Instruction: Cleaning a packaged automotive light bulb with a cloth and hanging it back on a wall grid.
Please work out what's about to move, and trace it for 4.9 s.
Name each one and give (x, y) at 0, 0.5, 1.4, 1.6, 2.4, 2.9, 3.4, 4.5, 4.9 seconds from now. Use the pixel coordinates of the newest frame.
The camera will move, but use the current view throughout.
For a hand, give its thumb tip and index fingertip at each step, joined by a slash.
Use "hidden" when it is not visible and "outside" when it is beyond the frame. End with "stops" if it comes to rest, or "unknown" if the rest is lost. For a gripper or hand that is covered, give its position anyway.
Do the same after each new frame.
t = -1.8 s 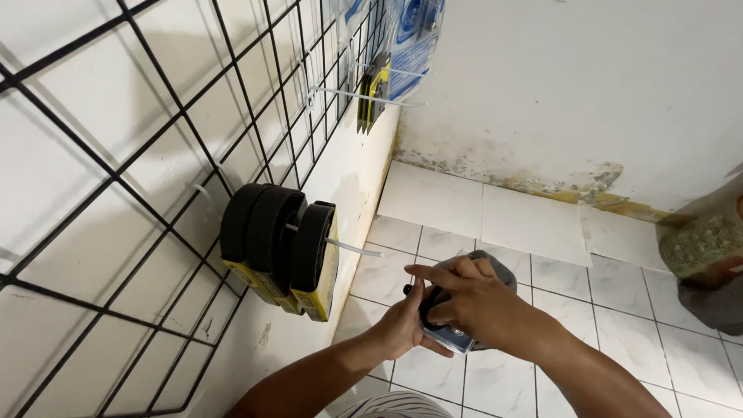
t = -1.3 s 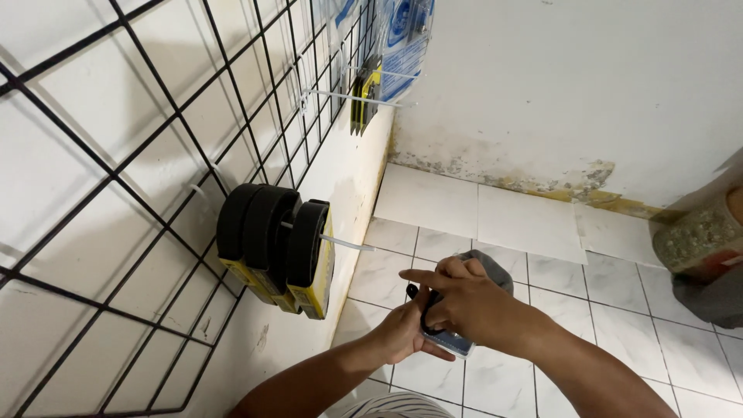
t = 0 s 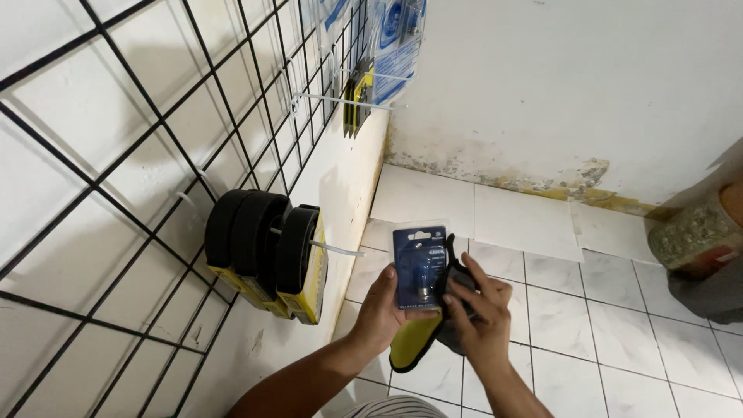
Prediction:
dark gray and yellow cloth: (441, 313) (441, 312) (423, 318) (432, 324) (425, 317) (422, 318) (434, 318) (439, 315) (429, 307)
right hand: (444, 303)/(445, 285) (444, 291)/(450, 262) (413, 310)/(410, 304) (431, 306)/(430, 300) (423, 307)/(420, 302) (421, 307)/(420, 303) (434, 306)/(433, 303) (437, 293)/(438, 261) (427, 308)/(431, 278)

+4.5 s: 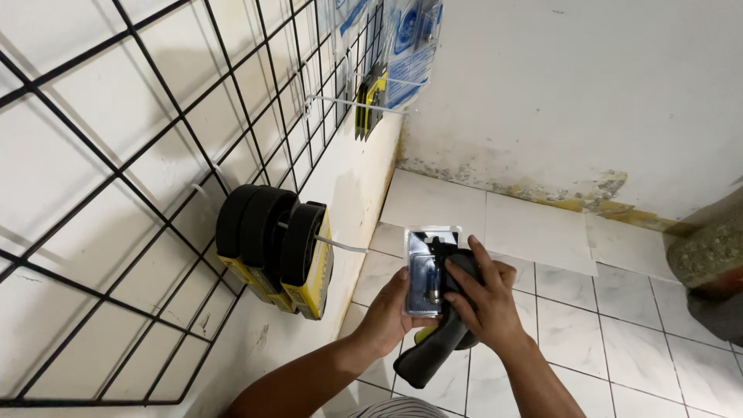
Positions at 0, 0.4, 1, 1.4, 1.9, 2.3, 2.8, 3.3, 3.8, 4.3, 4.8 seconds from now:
blue light bulb blister pack: (428, 272) (428, 265) (429, 267) (441, 281) (440, 283) (424, 261) (441, 273) (440, 273) (438, 274) stops
dark gray and yellow cloth: (447, 319) (437, 311) (435, 333) (453, 318) (451, 319) (425, 333) (437, 345) (421, 347) (416, 353) (417, 344) (444, 350)
left hand: (402, 272)/(430, 267) (398, 268)/(424, 265) (400, 270)/(431, 268) (411, 274)/(440, 277) (411, 276)/(438, 277) (393, 267)/(424, 265) (407, 276)/(437, 277) (410, 279)/(435, 273) (410, 285)/(433, 280) (410, 283)/(434, 280) (411, 279)/(433, 279)
right hand: (445, 297)/(447, 266) (435, 312)/(440, 282) (442, 316)/(444, 283) (467, 292)/(449, 270) (456, 298)/(447, 267) (439, 319)/(442, 294) (438, 327)/(430, 318) (419, 349)/(426, 310) (412, 315)/(431, 276) (412, 311)/(431, 274) (454, 326)/(445, 318)

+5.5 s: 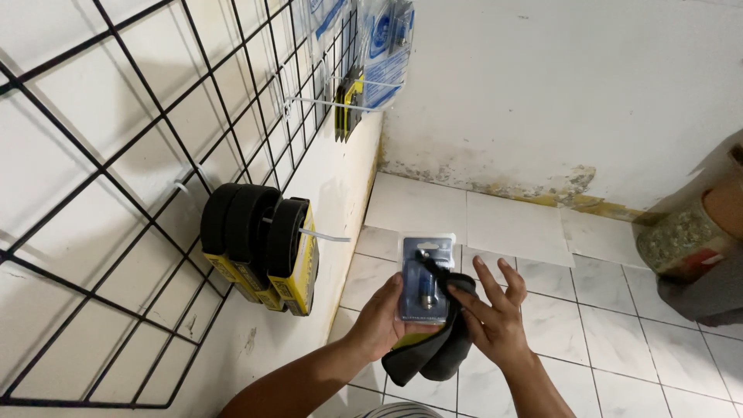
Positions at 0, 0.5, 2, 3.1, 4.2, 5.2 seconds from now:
blue light bulb blister pack: (426, 276) (416, 268) (421, 282) (412, 266) (415, 264) (401, 259)
dark gray and yellow cloth: (441, 331) (432, 319) (430, 308) (425, 311) (403, 321) (406, 314)
left hand: (396, 276)/(424, 274) (387, 270)/(414, 265) (404, 275)/(423, 283) (385, 268)/(412, 268) (387, 266)/(409, 266) (378, 266)/(400, 259)
right hand: (463, 307)/(448, 291) (441, 312)/(430, 287) (423, 307)/(423, 298) (416, 311)/(426, 266) (405, 304)/(400, 277) (400, 294)/(416, 253)

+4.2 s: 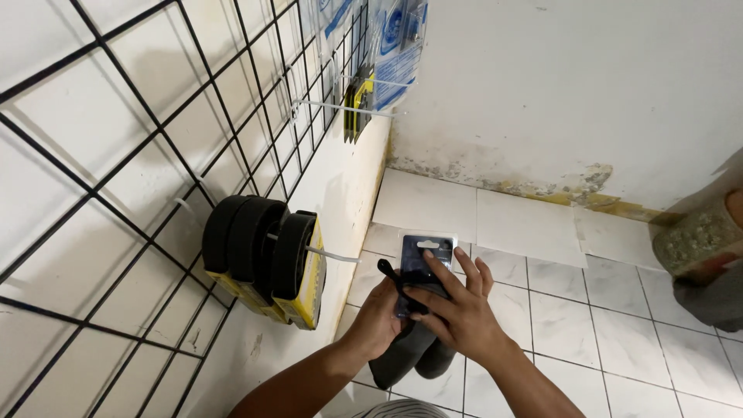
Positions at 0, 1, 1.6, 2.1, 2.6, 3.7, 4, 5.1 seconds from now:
blue light bulb blister pack: (425, 274) (411, 269) (413, 270) (421, 276) (420, 279) (414, 270) (416, 270) (425, 277)
dark gray and yellow cloth: (412, 336) (415, 328) (420, 325) (423, 336) (428, 325) (417, 324) (420, 339) (429, 332)
right hand: (414, 317)/(409, 289) (409, 306)/(427, 263) (416, 313)/(424, 278) (431, 313)/(434, 279) (424, 316)/(433, 276) (422, 312)/(427, 276) (443, 312)/(436, 295) (446, 317)/(450, 284)

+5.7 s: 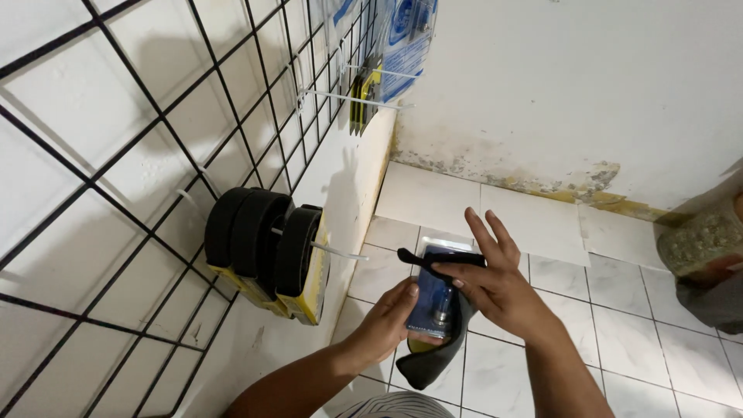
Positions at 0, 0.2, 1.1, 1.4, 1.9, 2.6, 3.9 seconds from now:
blue light bulb blister pack: (439, 288) (445, 307) (436, 282) (425, 279) (424, 279) (431, 284) (416, 267)
dark gray and yellow cloth: (450, 325) (465, 308) (451, 320) (441, 330) (440, 316) (435, 329) (423, 315)
left hand: (415, 288)/(438, 283) (424, 297)/(445, 294) (408, 286)/(433, 277) (398, 285)/(422, 276) (399, 285)/(421, 279) (406, 286)/(428, 281) (388, 273)/(412, 270)
right hand: (458, 284)/(438, 269) (457, 299)/(432, 282) (455, 287)/(456, 268) (446, 303)/(453, 271) (446, 292)/(453, 258) (447, 284)/(442, 261) (434, 292)/(443, 255)

